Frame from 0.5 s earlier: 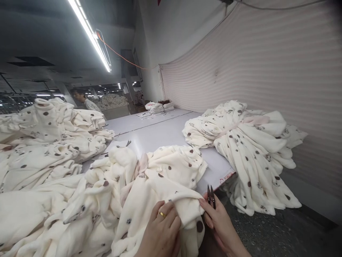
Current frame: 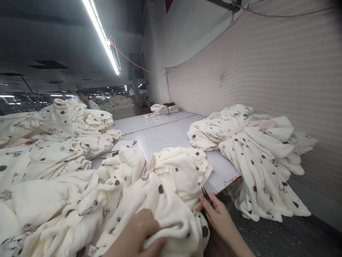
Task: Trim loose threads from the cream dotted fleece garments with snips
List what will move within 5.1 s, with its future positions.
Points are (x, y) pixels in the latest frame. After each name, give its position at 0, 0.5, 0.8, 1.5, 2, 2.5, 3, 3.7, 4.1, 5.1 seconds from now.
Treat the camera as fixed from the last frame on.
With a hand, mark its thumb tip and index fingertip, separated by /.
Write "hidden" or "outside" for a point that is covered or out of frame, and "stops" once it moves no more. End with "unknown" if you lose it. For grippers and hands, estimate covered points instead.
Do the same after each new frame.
black thread snips: (208, 192) (201, 187) (205, 212) (191, 186) (190, 213) (184, 212) (206, 202) (193, 152) (185, 160) (182, 157)
tied bundle of cream dotted fleece garments: (163, 200) (157, 212) (158, 220) (161, 207) (160, 206) (160, 206) (159, 196) (166, 160) (158, 166) (164, 168)
left hand: (160, 233)/(155, 243) (148, 239)/(155, 220) (178, 226)/(180, 193) (164, 248)/(163, 245) (178, 239)/(176, 218) (178, 242)/(174, 223) (169, 224)/(168, 213) (174, 173)/(171, 156) (162, 181)/(167, 175) unknown

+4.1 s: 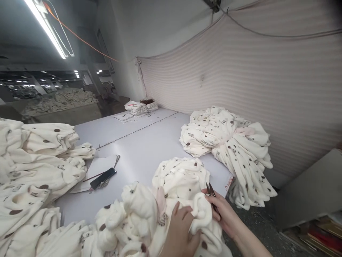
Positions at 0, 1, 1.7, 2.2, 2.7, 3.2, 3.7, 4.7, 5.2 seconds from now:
black thread snips: (212, 194) (204, 188) (216, 193) (212, 189) (205, 196) (216, 196) (208, 199) (217, 199) (193, 182)
tied bundle of cream dotted fleece garments: (183, 208) (191, 211) (185, 202) (185, 199) (184, 199) (186, 200) (185, 202) (186, 205) (181, 213)
right hand: (207, 195)/(203, 194) (199, 188)/(195, 185) (209, 189)/(210, 191) (206, 188)/(205, 190) (209, 198)/(203, 196) (209, 195)/(208, 194) (208, 200)/(204, 193) (211, 196)/(207, 195) (192, 184)/(191, 181)

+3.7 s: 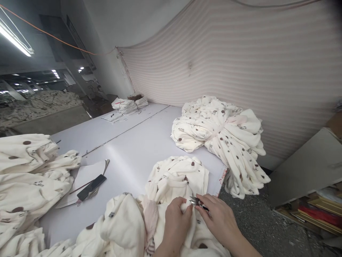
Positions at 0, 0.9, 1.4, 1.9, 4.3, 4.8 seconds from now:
black thread snips: (199, 203) (208, 202) (184, 184) (184, 181) (190, 182) (179, 164)
tied bundle of cream dotted fleece garments: (174, 211) (175, 213) (172, 221) (171, 207) (163, 181) (142, 178)
left hand: (189, 204)/(188, 204) (193, 221)/(192, 218) unknown
right hand: (199, 205)/(195, 196) (201, 200)/(198, 198) (182, 187)/(181, 182) (182, 180)/(178, 182) (183, 179)/(178, 185) (156, 185)/(153, 186)

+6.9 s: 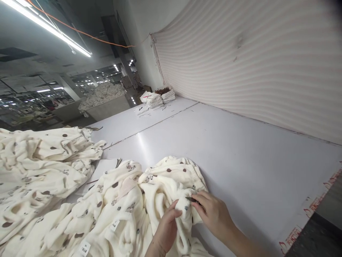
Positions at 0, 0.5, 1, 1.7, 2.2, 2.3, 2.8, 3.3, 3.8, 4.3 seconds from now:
black thread snips: (194, 201) (196, 205) (198, 196) (192, 201) (198, 212) (194, 214) (193, 210) (202, 180) (194, 189) (196, 188)
tied bundle of cream dotted fleece garments: (147, 206) (147, 208) (147, 205) (148, 205) (148, 205) (148, 205) (148, 203) (147, 195) stops
left hand: (181, 210)/(184, 199) (185, 210)/(187, 197) (186, 208)/(188, 201) (168, 205)/(173, 202) (175, 203)/(171, 198) (175, 204)/(171, 198) (170, 208)/(163, 202) (193, 194)/(192, 179) (183, 189)/(183, 185) (182, 187)/(181, 186)
right hand: (196, 201)/(191, 197) (196, 204)/(191, 200) (195, 198)/(192, 194) (188, 199)/(185, 199) (192, 211)/(189, 213) (191, 214)/(188, 211) (191, 204)/(189, 206) (195, 178)/(196, 178) (192, 188)/(189, 186) (191, 187)/(188, 187)

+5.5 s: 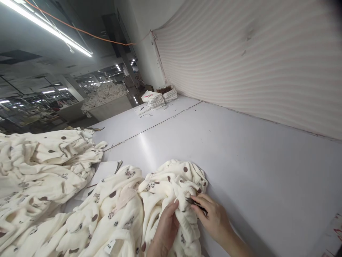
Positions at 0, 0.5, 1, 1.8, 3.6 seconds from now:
left hand: (179, 200)/(184, 194) (182, 203)/(188, 199) (184, 203)/(189, 198) (182, 202)/(187, 196) (177, 196)/(174, 190)
right hand: (195, 204)/(189, 197) (196, 200)/(192, 197) (194, 203)/(191, 196) (193, 200)/(190, 198) (194, 206)/(189, 208)

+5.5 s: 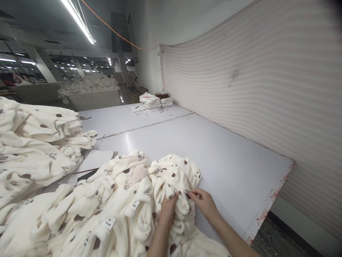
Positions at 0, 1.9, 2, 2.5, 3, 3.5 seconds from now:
black thread snips: (193, 195) (202, 176) (208, 180) (209, 179) (207, 181) (209, 195)
tied bundle of cream dotted fleece garments: (151, 203) (166, 197) (168, 196) (169, 199) (168, 200) (166, 205)
left hand: (178, 191)/(176, 187) (198, 183)/(196, 182) (198, 181)/(198, 182) (196, 190)/(195, 187) (195, 191)/(194, 192) (194, 189)/(184, 188)
right hand: (191, 191)/(188, 194) (202, 176)/(201, 176) (206, 181)/(201, 179) (207, 180)/(203, 180) (203, 180)/(201, 184) (207, 197)/(203, 197)

